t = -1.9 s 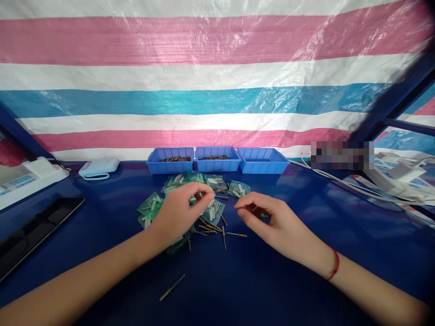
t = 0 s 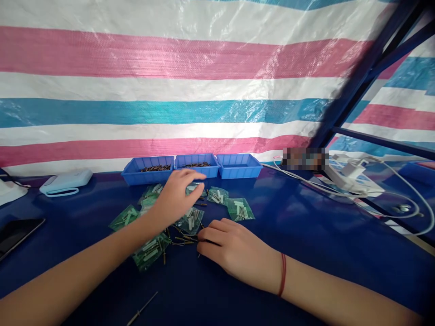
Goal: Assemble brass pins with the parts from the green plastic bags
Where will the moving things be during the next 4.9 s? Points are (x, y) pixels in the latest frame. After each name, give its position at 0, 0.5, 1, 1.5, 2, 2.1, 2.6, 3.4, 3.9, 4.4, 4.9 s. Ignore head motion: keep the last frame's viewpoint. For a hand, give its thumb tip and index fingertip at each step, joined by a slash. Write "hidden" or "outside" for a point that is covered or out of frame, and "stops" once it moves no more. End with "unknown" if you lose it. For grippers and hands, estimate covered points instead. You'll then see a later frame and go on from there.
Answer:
brass pin: (192, 238) (207, 227) (207, 223) (207, 224) (207, 224) (207, 222) hidden hidden hidden hidden hidden
brass pin: hidden hidden hidden hidden hidden hidden hidden hidden (213, 218) (207, 222) (187, 167)
left hand: (202, 183)/(206, 177) (205, 228)/(207, 226) (201, 224)/(205, 227) (201, 225)/(205, 225) (201, 226)/(203, 229) (202, 223)/(204, 226) (197, 160)/(197, 161) (188, 213)/(194, 212) (192, 217)/(198, 213) (199, 220)/(203, 217) (190, 169)/(192, 172)
right hand: (204, 248)/(201, 253) (210, 231)/(208, 233) (210, 226)/(208, 229) (209, 226)/(204, 229) (209, 221)/(205, 226) (210, 220)/(208, 218) (206, 254)/(191, 243) (214, 231)/(197, 229) (217, 220)/(202, 216) (207, 218)/(208, 215) (204, 230)/(198, 218)

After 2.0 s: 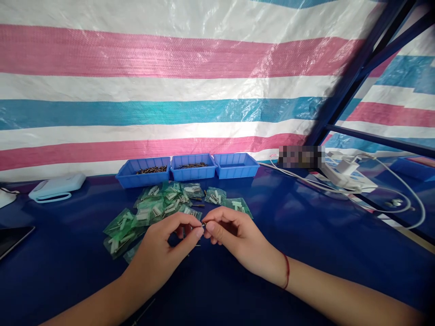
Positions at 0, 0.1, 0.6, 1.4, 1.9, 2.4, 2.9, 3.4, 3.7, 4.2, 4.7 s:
brass pin: hidden hidden hidden hidden (210, 219) (204, 224) (183, 167) hidden hidden hidden hidden
brass pin: hidden hidden hidden hidden hidden hidden hidden hidden (200, 221) (201, 219) (186, 170)
left hand: (198, 228)/(201, 231) (199, 224)/(201, 228) (193, 161)/(194, 161) (185, 215)/(191, 213) (189, 218)/(195, 215) (196, 221)/(200, 219) (186, 170)/(188, 172) (189, 203)/(196, 199) (197, 224)/(199, 214) (196, 221)/(198, 221) (186, 176)/(190, 176)
right hand: (206, 223)/(203, 228) (208, 222)/(205, 219) (204, 256)/(189, 246) (211, 232)/(195, 231) (215, 221)/(200, 217) (204, 220)/(205, 216) (201, 232)/(195, 219) (206, 236)/(198, 236) (206, 224)/(201, 224) (203, 221)/(201, 226) (202, 246)/(198, 237)

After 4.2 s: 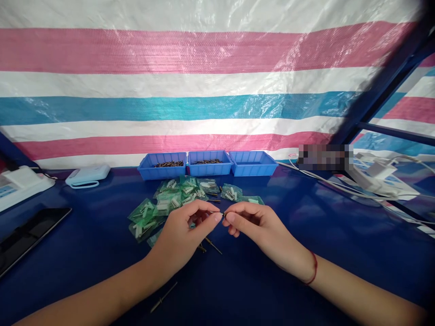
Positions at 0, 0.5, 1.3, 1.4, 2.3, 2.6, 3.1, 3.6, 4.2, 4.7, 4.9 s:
brass pin: (164, 297) (164, 297) (164, 297) (164, 297) (164, 297) (164, 297) (164, 297) (164, 297) (164, 297) (164, 297) (175, 278)
brass pin: (223, 214) (206, 166) hidden hidden hidden hidden hidden hidden hidden hidden hidden
brass pin: (213, 246) (213, 246) (228, 209) (236, 206) (230, 217) (207, 152) hidden hidden hidden hidden hidden
brass pin: (213, 200) (213, 200) (213, 200) (213, 200) (213, 200) (213, 200) (213, 200) (218, 201) (224, 215) hidden hidden
left hand: (218, 215)/(219, 216) (206, 171)/(209, 171) (211, 208)/(218, 197) (210, 207)/(217, 198) (227, 222)/(230, 226) (208, 159)/(209, 162) (199, 192)/(206, 188) (206, 207)/(212, 198) (219, 217)/(221, 222) (211, 166)/(212, 151) (199, 187)/(204, 182)
right hand: (226, 216)/(223, 220) (225, 239)/(220, 230) (231, 210)/(221, 205) (236, 205)/(227, 203) (231, 215)/(233, 211) (232, 202)/(225, 195) (222, 208)/(220, 207) (227, 203)/(225, 212) (231, 211)/(230, 211) outside/(172, 292) (198, 306)/(181, 281)

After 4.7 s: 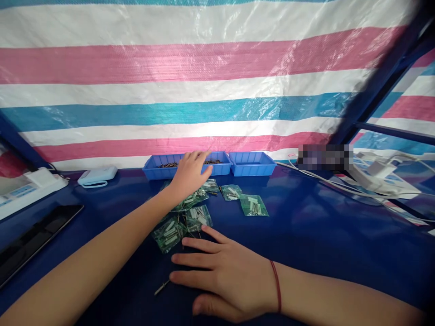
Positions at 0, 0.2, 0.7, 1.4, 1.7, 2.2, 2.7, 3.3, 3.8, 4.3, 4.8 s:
brass pin: (162, 287) (175, 269) (194, 237) (214, 216) (213, 216) (208, 160) hidden hidden hidden hidden hidden
left hand: (210, 165)/(210, 152) (197, 185)/(203, 180) (192, 206)/(200, 207) (202, 211)/(216, 219) (202, 211)/(216, 221) (204, 165)/(208, 164) (132, 201)/(125, 183) (199, 211)/(202, 195) (198, 223)/(202, 219) (198, 213)/(200, 215) (201, 172)/(204, 164)
right hand: (192, 314)/(172, 277) (195, 289)/(180, 268) (201, 256)/(193, 254) (218, 209)/(217, 212) (216, 208)/(217, 216) (212, 231)/(201, 215) (206, 246)/(193, 237) (213, 231)/(209, 238) (209, 224)/(205, 226) (217, 217)/(214, 210) (216, 230)/(218, 237)

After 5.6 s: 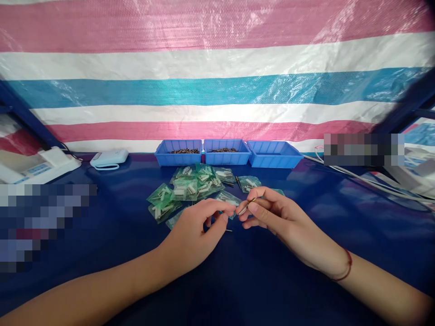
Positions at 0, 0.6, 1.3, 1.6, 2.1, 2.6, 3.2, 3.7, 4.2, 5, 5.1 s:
brass pin: (246, 206) (241, 216) hidden hidden hidden hidden hidden hidden hidden hidden hidden
brass pin: (228, 230) (228, 230) (228, 230) (233, 219) (232, 242) (234, 219) (238, 214) hidden hidden hidden hidden
brass pin: (217, 224) (217, 224) (217, 224) (217, 224) hidden hidden hidden hidden hidden (243, 211) (239, 202)
left hand: (223, 216)/(237, 214) (235, 221)/(238, 220) (223, 155)/(228, 149) (217, 198)/(222, 195) (242, 227)/(236, 198) (238, 227)/(236, 219) (230, 217)/(234, 217) (221, 145)/(221, 130) (218, 199)/(231, 190) (239, 219)/(243, 222) (237, 203)/(240, 207)
right hand: (248, 204)/(248, 205) (245, 217)/(240, 218) (234, 232)/(230, 236) (243, 220)/(241, 230) (237, 235)/(226, 219) (241, 222)/(241, 215) (244, 215)/(240, 214) (230, 244)/(209, 234) (243, 232)/(227, 235) (253, 213)/(251, 203) (256, 218)/(255, 198)

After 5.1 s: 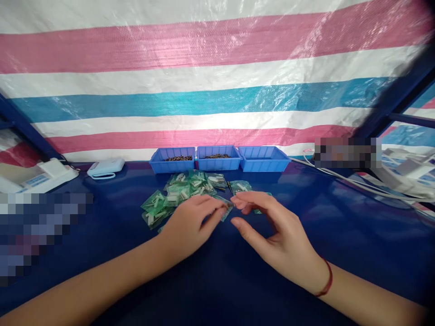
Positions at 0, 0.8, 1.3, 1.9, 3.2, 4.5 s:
brass pin: hidden hidden (228, 203) (227, 210) (217, 199) hidden
left hand: (223, 206)/(227, 210) (201, 190)/(207, 183) (210, 207)/(221, 210) (221, 213)/(225, 219) (211, 200)/(213, 207) (217, 154)/(219, 150)
right hand: (238, 219)/(235, 201) (208, 251)/(189, 248) (231, 200)/(228, 202) (234, 210)/(227, 203) (228, 216)/(223, 208) (243, 194)/(241, 187)

